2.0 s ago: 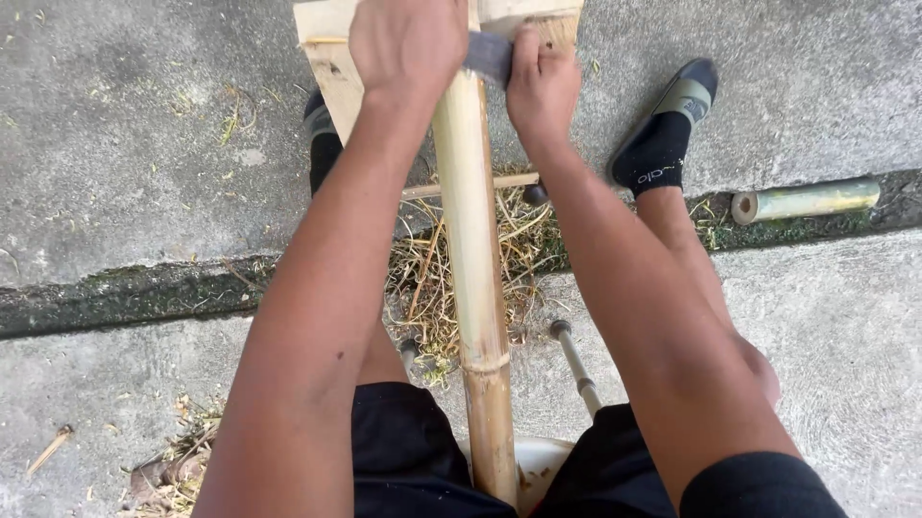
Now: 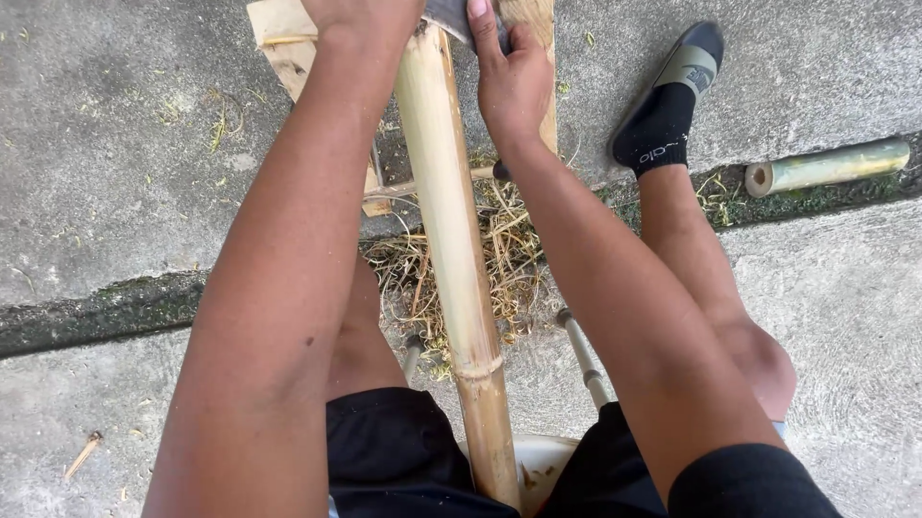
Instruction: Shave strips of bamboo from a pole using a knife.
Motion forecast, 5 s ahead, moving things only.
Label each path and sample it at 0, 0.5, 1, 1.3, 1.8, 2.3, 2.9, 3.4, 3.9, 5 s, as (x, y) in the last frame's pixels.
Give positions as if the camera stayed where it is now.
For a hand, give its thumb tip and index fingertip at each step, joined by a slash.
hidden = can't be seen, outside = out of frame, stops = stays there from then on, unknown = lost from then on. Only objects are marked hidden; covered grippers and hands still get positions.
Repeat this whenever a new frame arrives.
curved knife with wooden handle: (449, 17) (455, 23) (464, 44) (450, 102) (443, 228) (457, 349) (446, 221) outside (438, 30) (462, 308)
right hand: (473, 6)/(493, 65) (475, 19)/(482, 73) (483, 44)/(492, 96) (469, 95)/(480, 140) (463, 212)/(481, 234) (473, 327)/(495, 345) (474, 215)/(494, 236) (464, 13)/(481, 45) (461, 50)/(482, 77) (481, 303)/(501, 311)

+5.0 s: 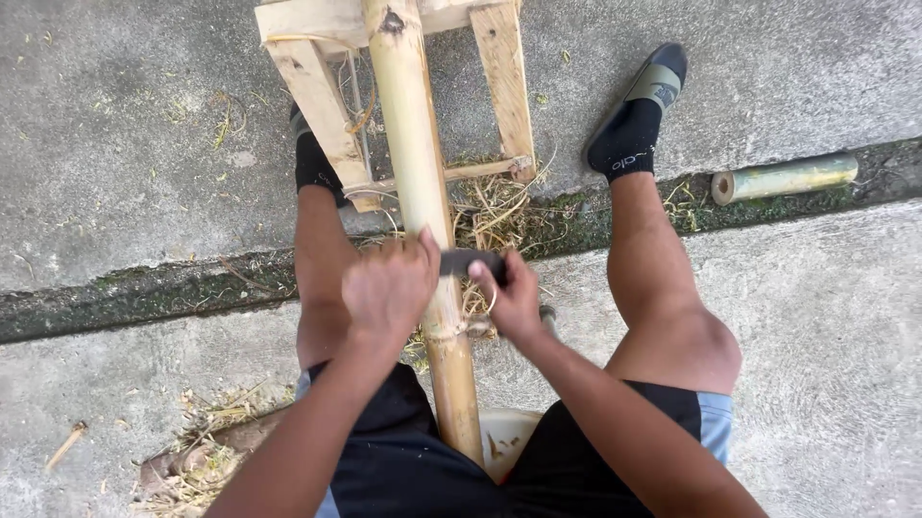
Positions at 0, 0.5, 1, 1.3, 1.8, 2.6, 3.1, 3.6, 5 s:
curved knife with wooden handle: (455, 262) (452, 205) (448, 10) (450, 69) (450, 135) (457, 250) (453, 266) (456, 290) (586, 290)
long bamboo pole: (428, 223) (428, 223) (428, 223) (428, 223) (428, 223) (428, 223) (428, 223) (428, 223) (464, 177)
left hand: (426, 229)/(410, 266) (422, 169)/(407, 207) unknown
right hand: (473, 265)/(490, 275) (472, 211)/(493, 222) (471, 20)/(494, 45) (469, 74)/(490, 91) (470, 140)/(494, 155) (480, 259)/(497, 267) (475, 274)/(495, 282) (479, 295)/(498, 299) (616, 234)/(592, 267)

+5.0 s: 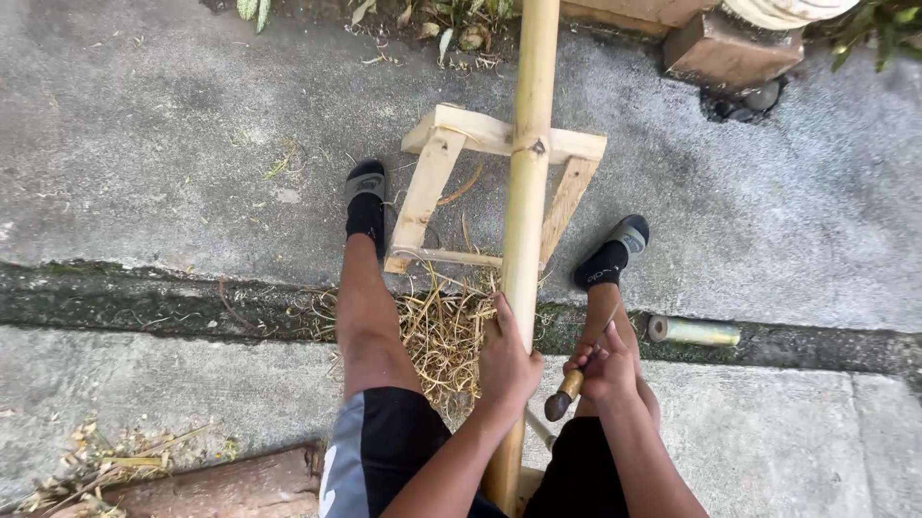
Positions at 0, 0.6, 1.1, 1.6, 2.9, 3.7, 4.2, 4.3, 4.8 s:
curved knife with wooden handle: (588, 363) (591, 378) (607, 349) (609, 337) (621, 332) (533, 148) (526, 142) stops
long bamboo pole: (521, 252) (514, 256) (493, 268) (510, 263) (522, 257) (515, 267) stops
left hand: (531, 353)/(492, 292) (528, 339)/(489, 281) (506, 144)/(478, 161) (503, 234)/(495, 233) (541, 272)/(538, 259) (497, 126)/(487, 144) (486, 130)/(491, 162) (482, 134)/(491, 165) (480, 141)/(489, 172)
right hand: (613, 320)/(594, 343) (630, 336)/(604, 358) (647, 308)/(619, 332) (636, 306)/(610, 328) (637, 313)/(620, 337) (525, 151)/(568, 161) (514, 150)/(557, 138) (513, 152)/(554, 135) (509, 159)/(552, 140)

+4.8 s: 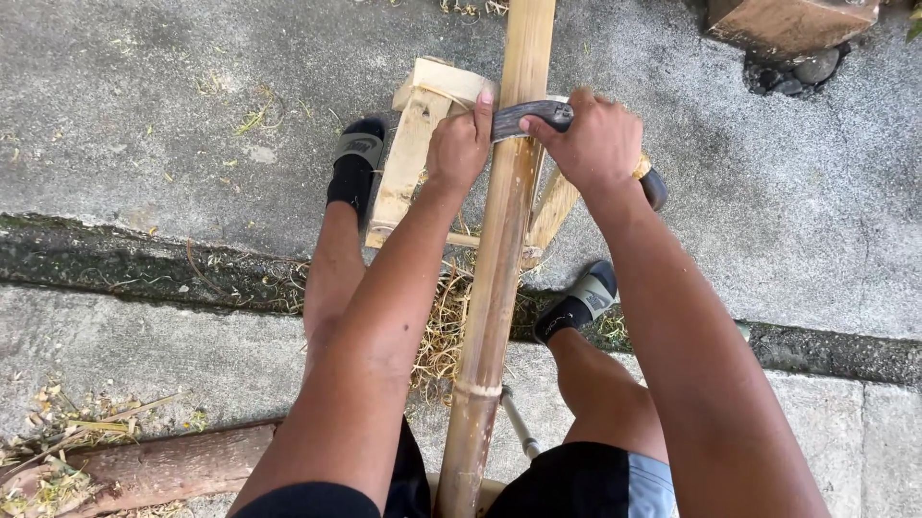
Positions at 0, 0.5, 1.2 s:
curved knife with wooden handle: (537, 115) (531, 205) (527, 153)
left hand: (488, 95)/(486, 134) (477, 186)/(476, 230) (475, 120)/(475, 156)
right hand: (521, 126)/(574, 113) (514, 215)/(562, 224) (514, 163)/(567, 170)

